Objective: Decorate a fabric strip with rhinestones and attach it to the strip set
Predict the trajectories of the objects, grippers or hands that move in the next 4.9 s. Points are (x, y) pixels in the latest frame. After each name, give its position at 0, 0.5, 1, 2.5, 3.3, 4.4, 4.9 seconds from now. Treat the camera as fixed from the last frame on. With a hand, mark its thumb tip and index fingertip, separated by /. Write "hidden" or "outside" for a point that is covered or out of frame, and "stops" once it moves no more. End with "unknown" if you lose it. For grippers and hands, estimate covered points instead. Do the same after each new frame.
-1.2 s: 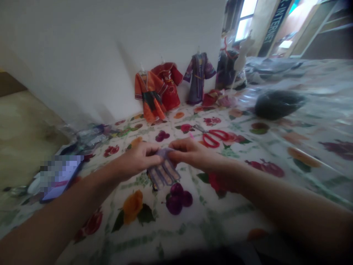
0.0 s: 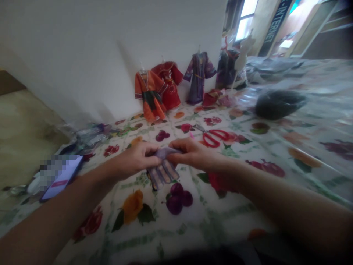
purple fabric band with yellow hanging strips: (163, 167) (163, 166) (164, 167) (163, 166) (159, 151) (171, 152) (160, 158)
left hand: (165, 163)/(167, 164) (167, 161)/(168, 162) (165, 162)/(166, 164) (165, 161)/(166, 164) (159, 142)/(158, 144) (159, 144)/(157, 146) (150, 147)/(147, 150)
right hand: (167, 158)/(169, 161) (168, 159)/(169, 161) (166, 157)/(170, 160) (167, 156)/(168, 160) (172, 137)/(170, 130) (173, 138)/(168, 140) (162, 160)/(159, 151)

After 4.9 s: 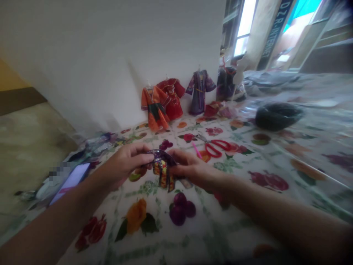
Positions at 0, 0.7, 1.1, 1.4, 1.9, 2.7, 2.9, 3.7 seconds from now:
purple fabric band with yellow hanging strips: (164, 166) (162, 184) (156, 195) (158, 194) (157, 189) (144, 175) (143, 176) (159, 251)
left hand: (156, 156)/(153, 159) (150, 170)/(147, 172) (161, 180)/(161, 183) (160, 178)/(162, 181) (159, 169)/(155, 175) (133, 164)/(132, 166) (129, 161)/(127, 164) (131, 216)/(130, 217)
right hand: (167, 168)/(164, 160) (181, 147)/(178, 164) (164, 181)/(158, 174) (164, 178)/(163, 178) (165, 177)/(163, 177) (169, 165)/(173, 167) (171, 160)/(174, 160) (190, 195)/(196, 194)

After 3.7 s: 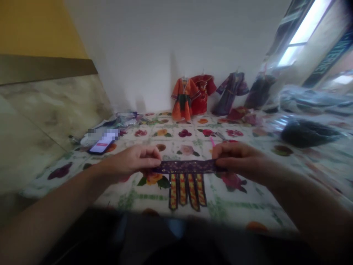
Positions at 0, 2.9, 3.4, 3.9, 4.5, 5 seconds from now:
purple fabric band with yellow hanging strips: (187, 180) (182, 172) stops
white tape roll: hidden hidden hidden (138, 132) (179, 151) hidden
left hand: (164, 162)/(160, 165) (97, 133)/(94, 132) (103, 133)/(100, 132) (134, 133)/(130, 138) (168, 160)/(169, 162) (155, 138)/(159, 139)

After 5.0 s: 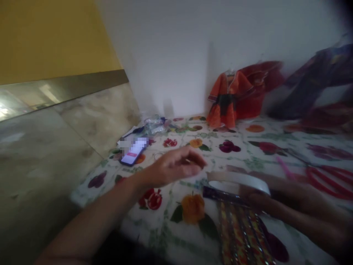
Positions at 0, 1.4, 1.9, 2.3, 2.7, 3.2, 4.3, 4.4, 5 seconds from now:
white tape roll: hidden (236, 178) (236, 180) (238, 176) (236, 181) (235, 183) (238, 180) (237, 181) (214, 170)
left hand: (201, 169)/(205, 167) (223, 173)/(217, 182) (223, 180)/(224, 189) (221, 177)/(227, 184) (232, 186)/(236, 189) (235, 189)/(239, 185) (235, 189)/(241, 176) (235, 191)/(243, 187) (213, 160)/(214, 155)

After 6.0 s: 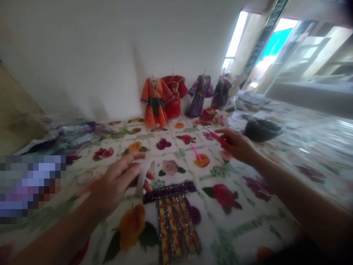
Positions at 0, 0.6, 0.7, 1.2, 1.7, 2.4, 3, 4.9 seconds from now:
white tape roll: (145, 174) (142, 174) (141, 174) (140, 171) (136, 167) (142, 176) (143, 177) (142, 181)
red-handled scissors: (218, 138) (213, 142) (211, 143) (170, 171) (180, 177) (178, 178) (179, 177) hidden
left hand: (142, 163)/(143, 158) (141, 162)/(144, 156) (141, 162)/(144, 157) (140, 160)/(143, 155) (135, 157)/(138, 150) (143, 165)/(146, 158) (144, 165)/(147, 159) (149, 168)/(150, 162)

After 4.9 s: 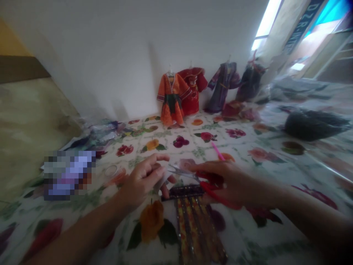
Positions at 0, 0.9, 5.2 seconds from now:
white tape roll: (162, 179) (169, 177) hidden
left hand: (169, 166)/(169, 160) (169, 166)/(169, 158) (164, 184)/(163, 186)

